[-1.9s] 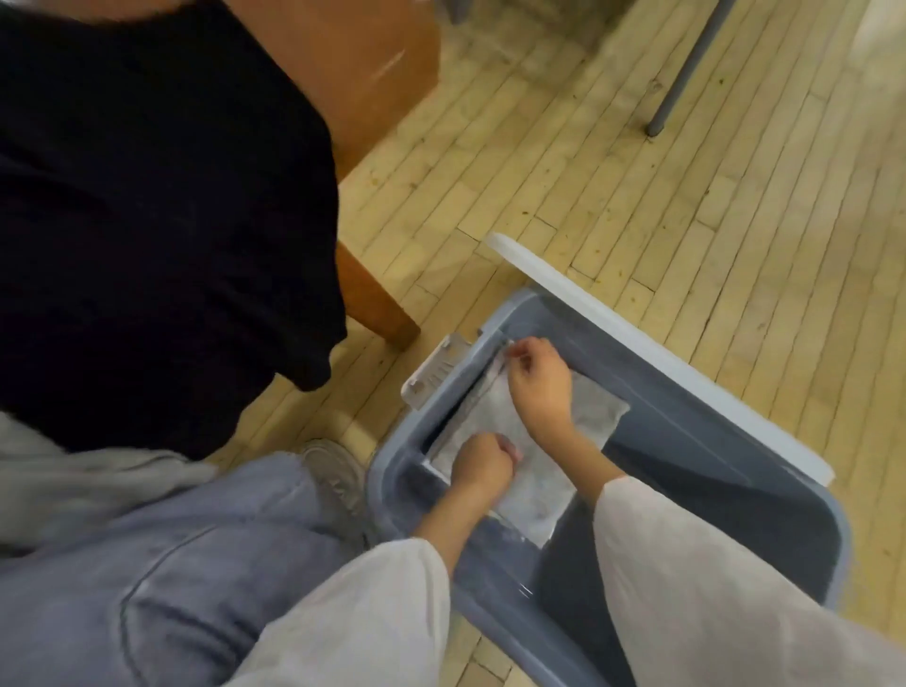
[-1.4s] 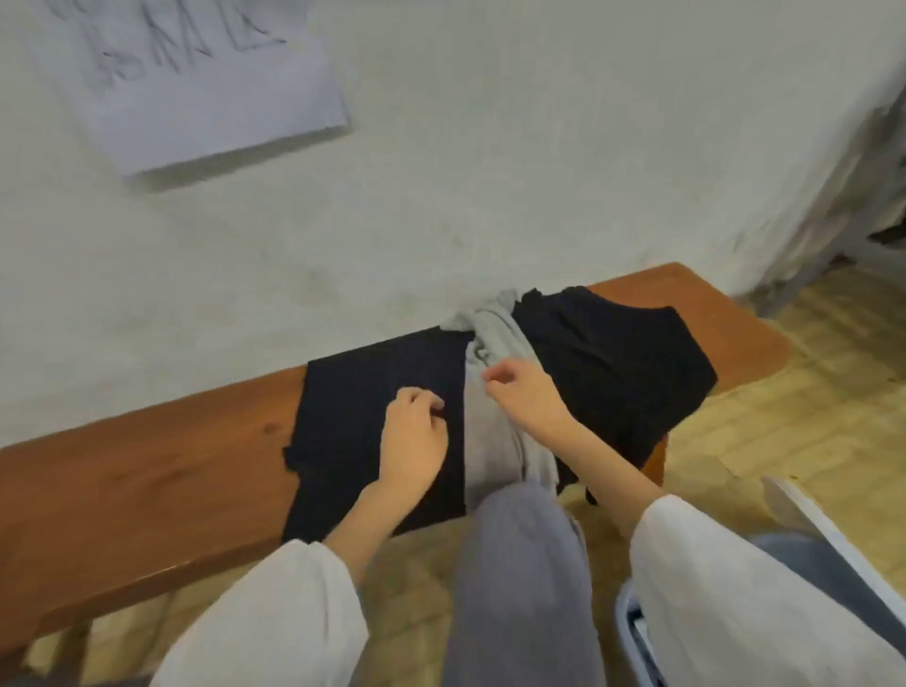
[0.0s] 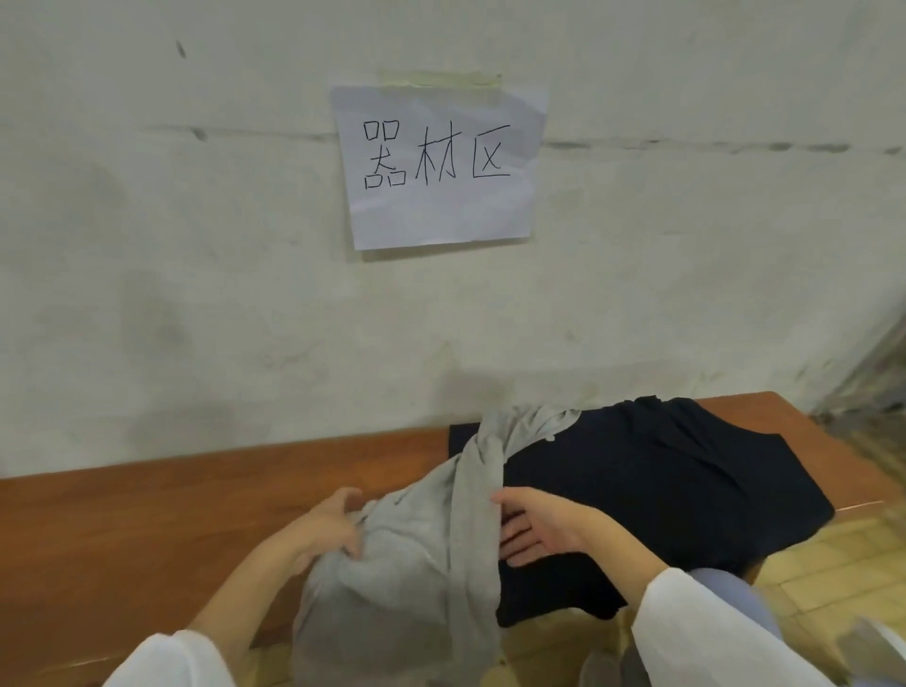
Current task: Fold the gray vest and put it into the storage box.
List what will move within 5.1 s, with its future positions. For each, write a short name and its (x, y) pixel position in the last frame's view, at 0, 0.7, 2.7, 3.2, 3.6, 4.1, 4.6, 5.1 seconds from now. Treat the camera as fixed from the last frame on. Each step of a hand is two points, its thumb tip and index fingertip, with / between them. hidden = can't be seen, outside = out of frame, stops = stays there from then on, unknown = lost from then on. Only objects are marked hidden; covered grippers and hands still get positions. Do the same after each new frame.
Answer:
gray vest: (418, 552) (466, 509) (420, 534) (434, 536) (442, 552) (446, 522) (446, 497) (403, 518)
left hand: (361, 556)/(369, 498) (486, 491)/(494, 488) (350, 566)/(351, 565) (340, 676)/(327, 667) unknown
right hand: (486, 500)/(489, 516) (512, 416)/(481, 428) (561, 479)/(553, 482) (584, 552)/(567, 541) (600, 668)/(592, 671) (638, 481)/(618, 462) (535, 434)/(522, 433) (548, 451)/(546, 455)

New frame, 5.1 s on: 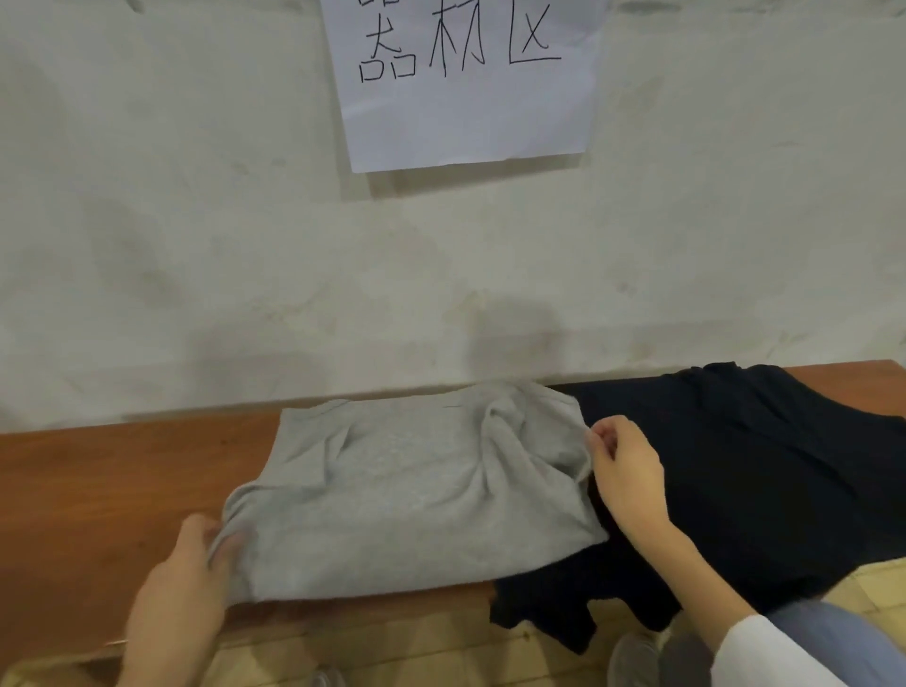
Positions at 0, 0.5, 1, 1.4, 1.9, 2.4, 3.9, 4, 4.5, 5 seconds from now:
gray vest: (418, 493) (411, 506) (423, 504) (422, 511) (414, 511) (421, 515) (428, 502) (427, 499) (434, 520) (435, 525)
left hand: (243, 525)/(223, 536) (311, 519)/(280, 490) (269, 517)/(257, 499) (256, 477)/(262, 487) (276, 444)/(269, 462) (259, 428)/(261, 438) (237, 561)/(229, 603) (223, 544)/(225, 589) (198, 602)/(154, 651) (186, 679)/(185, 676)
right hand: (592, 431)/(590, 436) (562, 493)/(580, 465) (558, 508)/(590, 533) (611, 579)/(618, 564) (510, 439)/(519, 430) (560, 449)/(546, 451) (596, 575)/(625, 607) (611, 566)/(617, 588) (668, 573)/(682, 592) (646, 560)/(640, 568)

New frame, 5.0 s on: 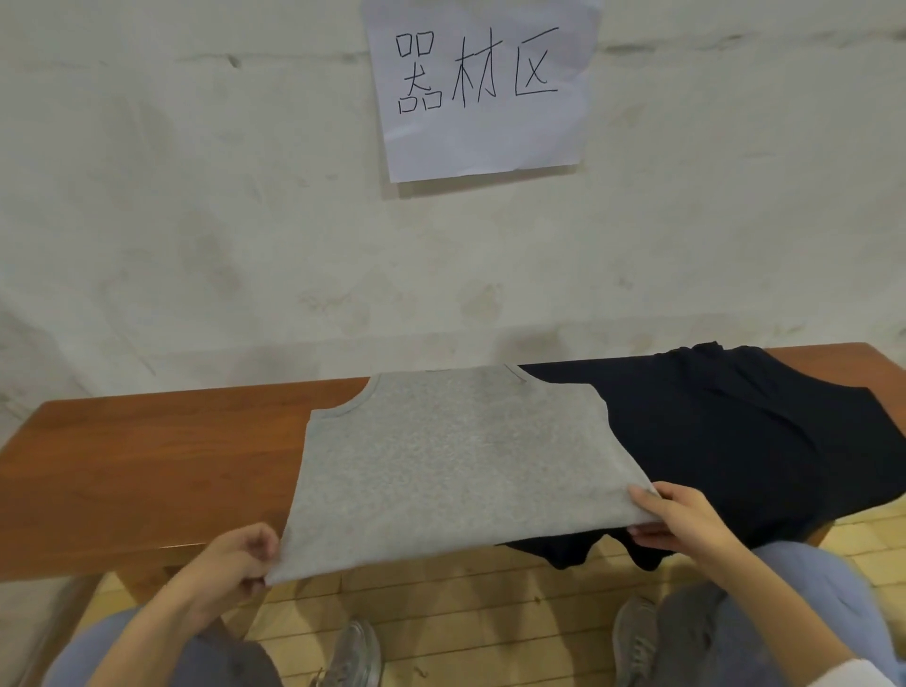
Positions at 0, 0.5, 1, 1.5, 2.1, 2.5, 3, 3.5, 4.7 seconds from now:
gray vest: (456, 465) (468, 464) (462, 480) (464, 474) (457, 433) (453, 379) (459, 416) stops
left hand: (265, 570)/(267, 560) (279, 544)/(298, 544) (397, 364)/(380, 379) (417, 371)/(422, 383) (366, 269)/(357, 264) (375, 232)/(367, 219) (389, 477)/(400, 462) (380, 415)/(382, 419) (462, 469)/(437, 409)
right hand: (629, 489)/(625, 498) (644, 468)/(643, 464) (483, 351)/(505, 363) (473, 347)/(467, 354) (474, 265)/(476, 263) (486, 231)/(486, 218) (517, 463)/(509, 456) (558, 363)/(554, 362) (538, 447)/(541, 403)

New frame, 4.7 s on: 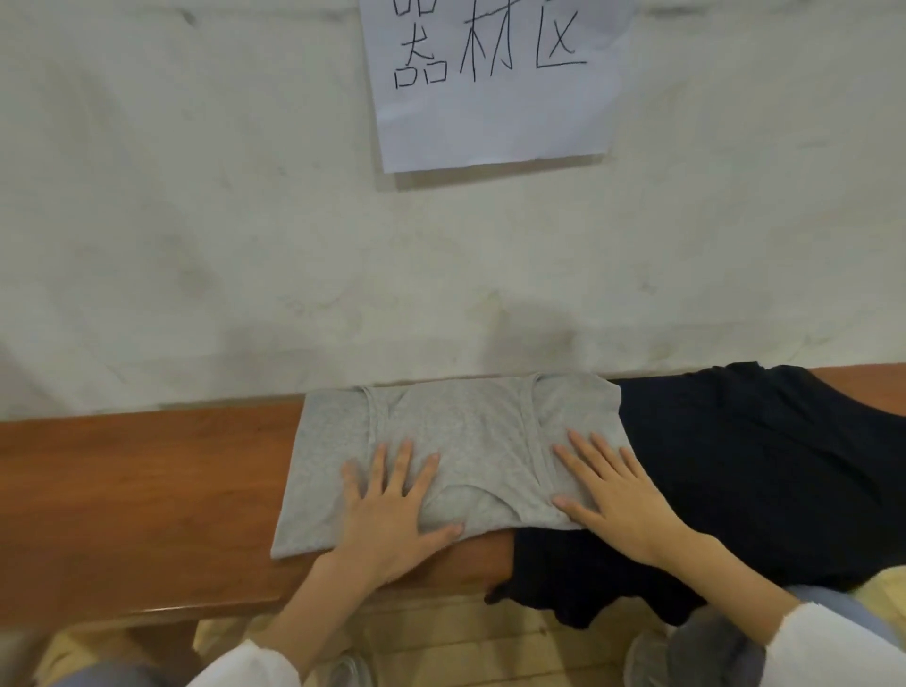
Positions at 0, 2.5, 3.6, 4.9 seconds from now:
gray vest: (456, 456) (363, 462) (377, 465) (382, 466)
left hand: (467, 523)/(438, 443) (313, 405)/(278, 386) (298, 482)/(275, 439) (312, 431)/(270, 426)
right hand: (557, 494)/(558, 435) (401, 404)/(419, 368) (426, 473)/(441, 412) (432, 417)/(456, 405)

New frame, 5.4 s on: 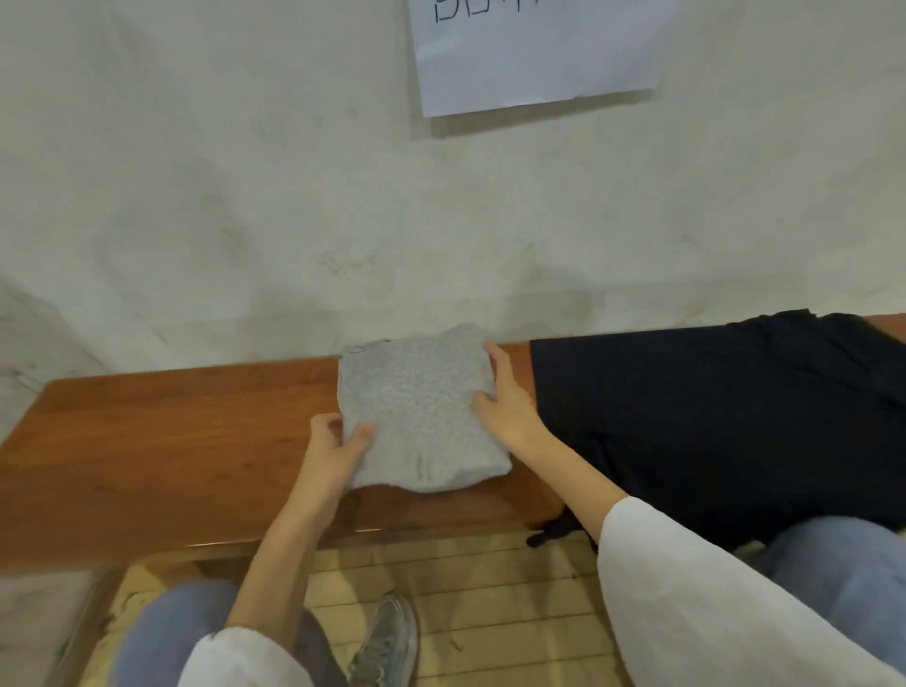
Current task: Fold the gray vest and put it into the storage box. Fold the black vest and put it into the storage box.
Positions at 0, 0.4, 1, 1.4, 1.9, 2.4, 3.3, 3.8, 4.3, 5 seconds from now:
gray vest: (422, 411) (576, 424) outside outside outside outside hidden hidden hidden hidden
black vest: (672, 432) (672, 432) (672, 432) (672, 432) (672, 432) (672, 432) (672, 432) (641, 442) (621, 438) (458, 449)
left hand: (373, 424)/(354, 410) (523, 493)/(536, 385) outside outside outside outside (630, 399)/(628, 379) (533, 398)/(520, 401) (474, 384)/(474, 392) (300, 444)/(301, 452)
right hand: (476, 390)/(476, 355) (647, 400)/(645, 357) outside outside outside outside (780, 408)/(764, 394) (836, 397)/(865, 386) (845, 333)/(848, 336) (632, 362)/(632, 398)

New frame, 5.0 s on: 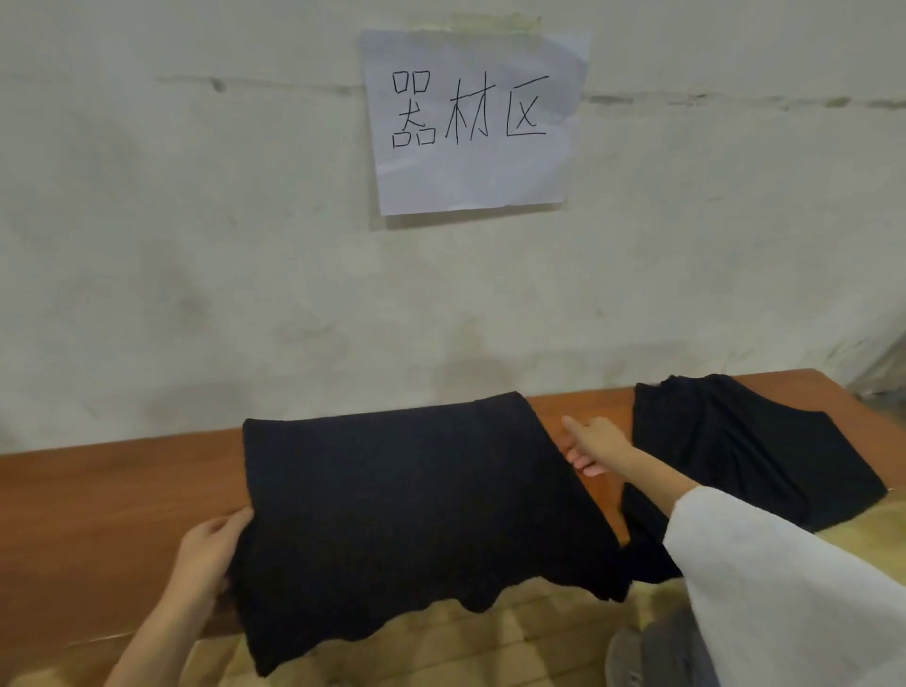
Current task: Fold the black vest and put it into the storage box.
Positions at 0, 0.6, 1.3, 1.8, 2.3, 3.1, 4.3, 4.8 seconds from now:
black vest: (411, 510) (429, 511) (431, 554) (405, 468) (430, 486) (427, 516) (421, 523) (421, 520)
left hand: (255, 512)/(254, 522) (292, 561)/(289, 594) (252, 575)/(263, 544) (275, 546)/(241, 564) (262, 542)/(255, 557) (287, 515)/(283, 504) (242, 446)/(240, 438) (270, 464)/(275, 453)
right hand: (562, 418)/(564, 450) (604, 521)/(610, 534) (614, 509)/(603, 506) (559, 485)/(573, 488) (600, 482)/(603, 472) (611, 480)/(620, 474) (652, 485)/(648, 477) (605, 484)/(609, 469)

